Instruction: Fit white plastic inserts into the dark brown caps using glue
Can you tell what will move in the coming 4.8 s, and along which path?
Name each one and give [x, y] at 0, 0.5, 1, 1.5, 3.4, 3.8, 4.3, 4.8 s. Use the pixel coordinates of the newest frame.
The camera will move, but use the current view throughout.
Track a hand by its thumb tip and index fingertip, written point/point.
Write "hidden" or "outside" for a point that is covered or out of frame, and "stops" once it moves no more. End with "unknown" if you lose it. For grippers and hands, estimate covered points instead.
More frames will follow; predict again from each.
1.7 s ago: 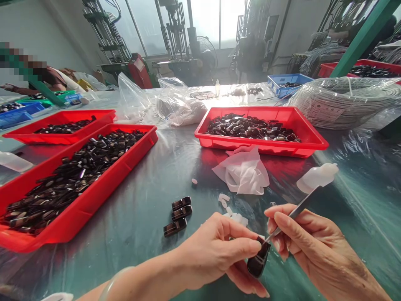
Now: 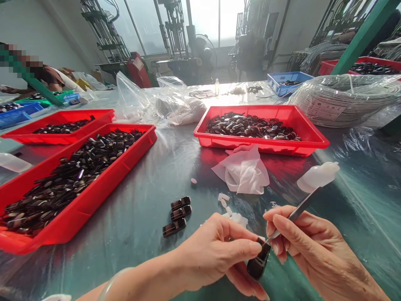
metal tweezers: [293, 215] [294, 216] [359, 199] [274, 193] stops
white plastic glue bottle: [318, 177] [318, 177] [318, 177] [318, 177] [318, 177] [318, 177] [309, 177] [296, 225]
dark brown cap: [259, 258] [258, 258] [262, 257] [266, 272] [261, 253] [261, 252] [257, 244] [266, 259]
left hand: [267, 250]/[282, 266] [269, 250]/[281, 267] [273, 273]/[277, 262] [273, 290]/[288, 275] [280, 270]/[288, 266] [278, 266]/[280, 265] [274, 261]/[271, 256] [284, 280]/[285, 274]
right hand: [276, 219]/[266, 220] [277, 220]/[268, 221] [321, 200]/[315, 205] [294, 214]/[298, 212] unknown

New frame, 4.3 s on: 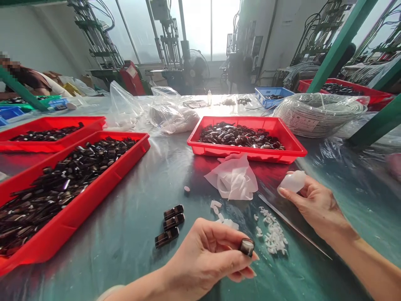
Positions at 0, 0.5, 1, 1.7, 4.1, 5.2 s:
white plastic glue bottle: [293, 183] [279, 227] [276, 235] [279, 236] hidden [289, 185]
dark brown cap: [247, 247] [255, 262] [257, 267] [256, 268] [241, 247] [231, 229]
left hand: [261, 262]/[260, 258] [269, 279]/[271, 274] [272, 285]/[276, 280] [271, 285]/[276, 284] [249, 258]/[251, 253] [243, 234]/[245, 229]
right hand: [280, 185]/[286, 174] [291, 225]/[265, 208] [288, 228]/[259, 222] [287, 231]/[261, 227] unknown

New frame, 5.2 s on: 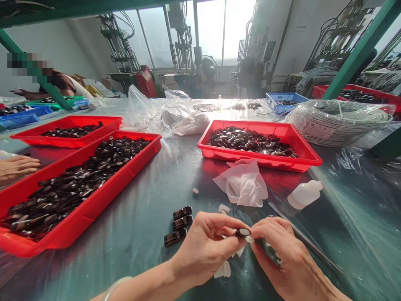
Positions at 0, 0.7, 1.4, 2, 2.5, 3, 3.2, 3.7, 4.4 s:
dark brown cap: [242, 233] [253, 251] [253, 255] [252, 258] [252, 254] [242, 238] [245, 241] [248, 243] [264, 266]
small white plastic insert: [250, 239] [261, 245] [259, 247] [257, 252] [254, 247] [245, 223] [248, 225] [250, 228] [269, 261]
left hand: [255, 240]/[256, 235] [266, 267]/[270, 263] [263, 269]/[273, 272] [259, 274]/[268, 279] [261, 268]/[271, 267] [252, 235]/[257, 246] [247, 226]/[257, 251] [258, 239]/[262, 253] [271, 276]/[279, 273]
right hand: [256, 239]/[251, 246] [270, 255]/[267, 255] [267, 258]/[262, 258] [265, 257]/[261, 267] [263, 259]/[252, 257] [272, 223]/[269, 227] [268, 226]/[265, 236] [271, 224]/[273, 239] [272, 256]/[277, 267]

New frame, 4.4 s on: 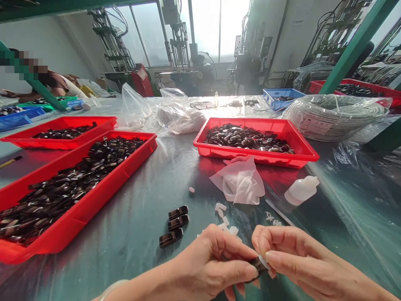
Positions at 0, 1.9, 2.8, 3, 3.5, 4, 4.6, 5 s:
white plastic glue bottle: [301, 191] [301, 191] [301, 191] [301, 191] [301, 191] [301, 189] [283, 226] [280, 234]
dark brown cap: [178, 212] [181, 213] [255, 243] [254, 240] [243, 237] [236, 233] [256, 257] [258, 261]
left hand: [265, 276]/[274, 272] [177, 207]/[176, 206] [260, 231]/[251, 227] [258, 232]/[250, 233] [251, 223]/[250, 237] [250, 235]/[244, 231] [263, 271]/[268, 272] [266, 273]/[273, 279]
right hand: [266, 255]/[271, 267] [261, 244]/[263, 258] unknown

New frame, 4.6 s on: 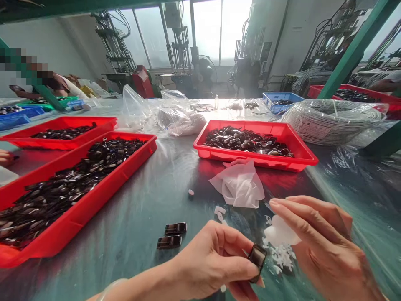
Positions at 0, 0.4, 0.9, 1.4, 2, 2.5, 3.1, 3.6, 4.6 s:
white plastic glue bottle: [283, 231] [280, 239] [284, 245] [284, 249] [286, 250] [283, 251] [285, 252] [285, 253] [301, 199]
dark brown cap: [256, 263] [259, 267] [258, 271] [260, 275] [259, 274] [262, 282] [260, 280] [261, 280] [253, 275]
left hand: [264, 277]/[268, 278] [267, 280]/[274, 286] [264, 283]/[274, 289] [265, 290]/[274, 293] [262, 285]/[275, 288] [266, 296]/[281, 295] [262, 293]/[276, 293] [264, 295]/[278, 295] [256, 296]/[265, 274]
right hand: [297, 223]/[274, 207] [291, 235]/[264, 217] [300, 251]/[269, 230] [293, 243]/[266, 229] [298, 240]/[268, 231] [285, 246]/[264, 229] [296, 241]/[267, 233] [293, 242]/[268, 236] [283, 200]/[286, 190]

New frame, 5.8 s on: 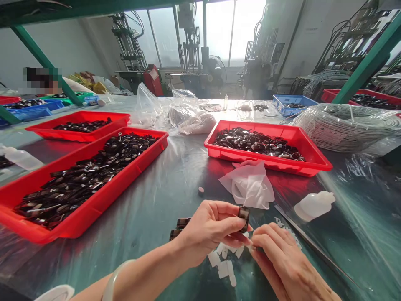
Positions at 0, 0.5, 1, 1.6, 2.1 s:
dark brown cap: [243, 220] [262, 248] [259, 250] [257, 249] [253, 236]
small white plastic insert: [250, 243] [268, 238] [263, 240] [260, 241] [256, 226]
left hand: [251, 220]/[255, 221] [274, 260]/[274, 265] [272, 261]/[271, 271] [266, 263]/[271, 272] [262, 243]/[262, 245]
right hand: [257, 250]/[251, 254] [275, 244]/[270, 248] [274, 254]/[266, 251] [272, 255]/[264, 243] [285, 245]/[291, 261]

